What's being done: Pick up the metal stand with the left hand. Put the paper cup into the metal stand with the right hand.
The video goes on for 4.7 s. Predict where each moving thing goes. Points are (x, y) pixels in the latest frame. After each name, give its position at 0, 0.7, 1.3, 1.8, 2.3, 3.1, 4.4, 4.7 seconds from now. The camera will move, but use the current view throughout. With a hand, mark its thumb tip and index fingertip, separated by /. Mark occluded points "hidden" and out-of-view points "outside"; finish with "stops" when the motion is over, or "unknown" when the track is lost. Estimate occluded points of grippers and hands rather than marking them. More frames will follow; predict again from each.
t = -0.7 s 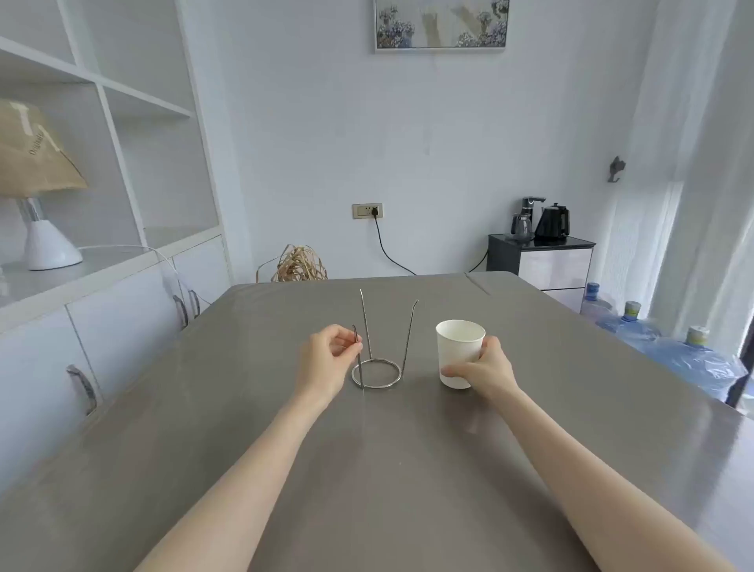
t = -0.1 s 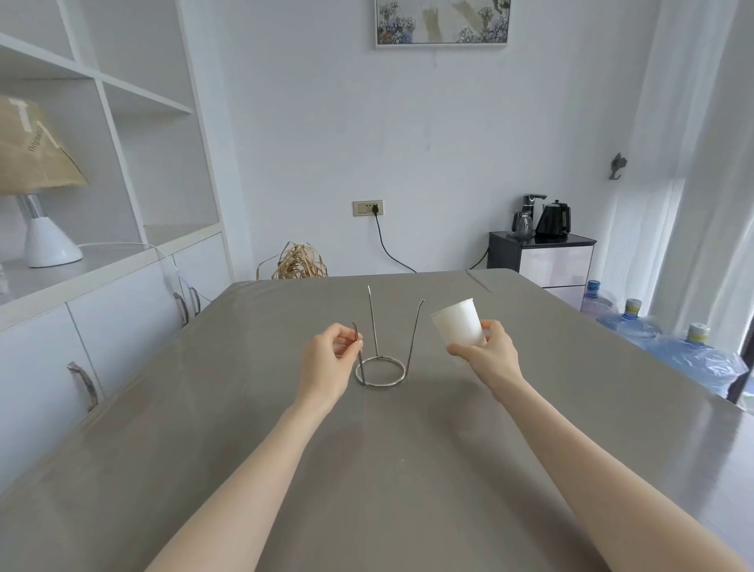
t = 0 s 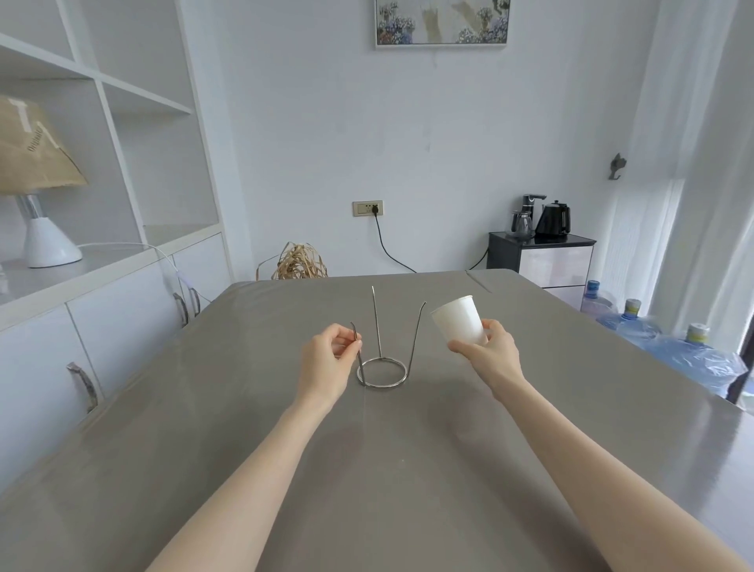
white paper cup: (461, 323) (465, 312) (458, 313) (469, 299) (455, 293) (439, 298) (422, 325) (421, 328)
left hand: (358, 342)/(358, 343) (358, 342)/(358, 343) (362, 349)/(362, 347) (375, 380)/(354, 353) (390, 386)/(356, 353) (395, 384)/(360, 356) stops
right hand: (450, 343)/(470, 322) (457, 332)/(482, 313) (459, 315)/(482, 292) (467, 302)/(495, 281) (453, 293)/(477, 271) (436, 299)/(459, 270) (420, 324)/(442, 297) (417, 327)/(440, 300)

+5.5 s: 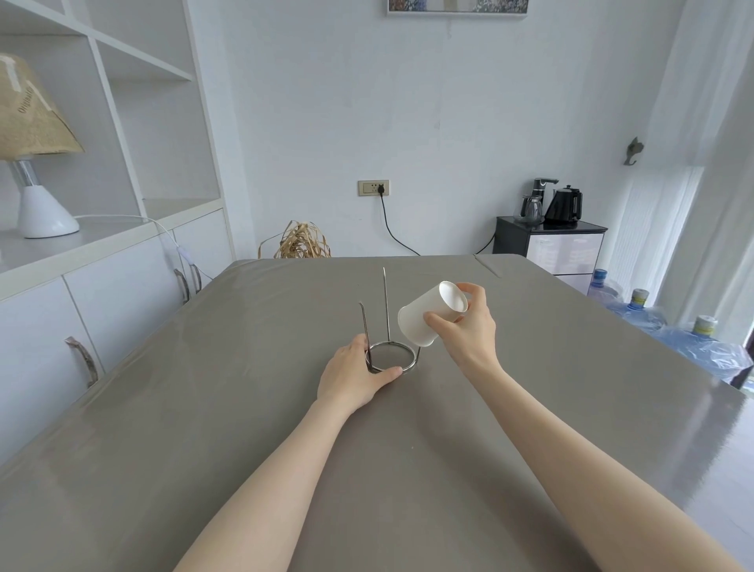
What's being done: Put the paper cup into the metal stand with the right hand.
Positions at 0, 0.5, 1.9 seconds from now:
left hand: (401, 366)/(369, 342) (401, 367)/(369, 340) (403, 364)/(365, 327)

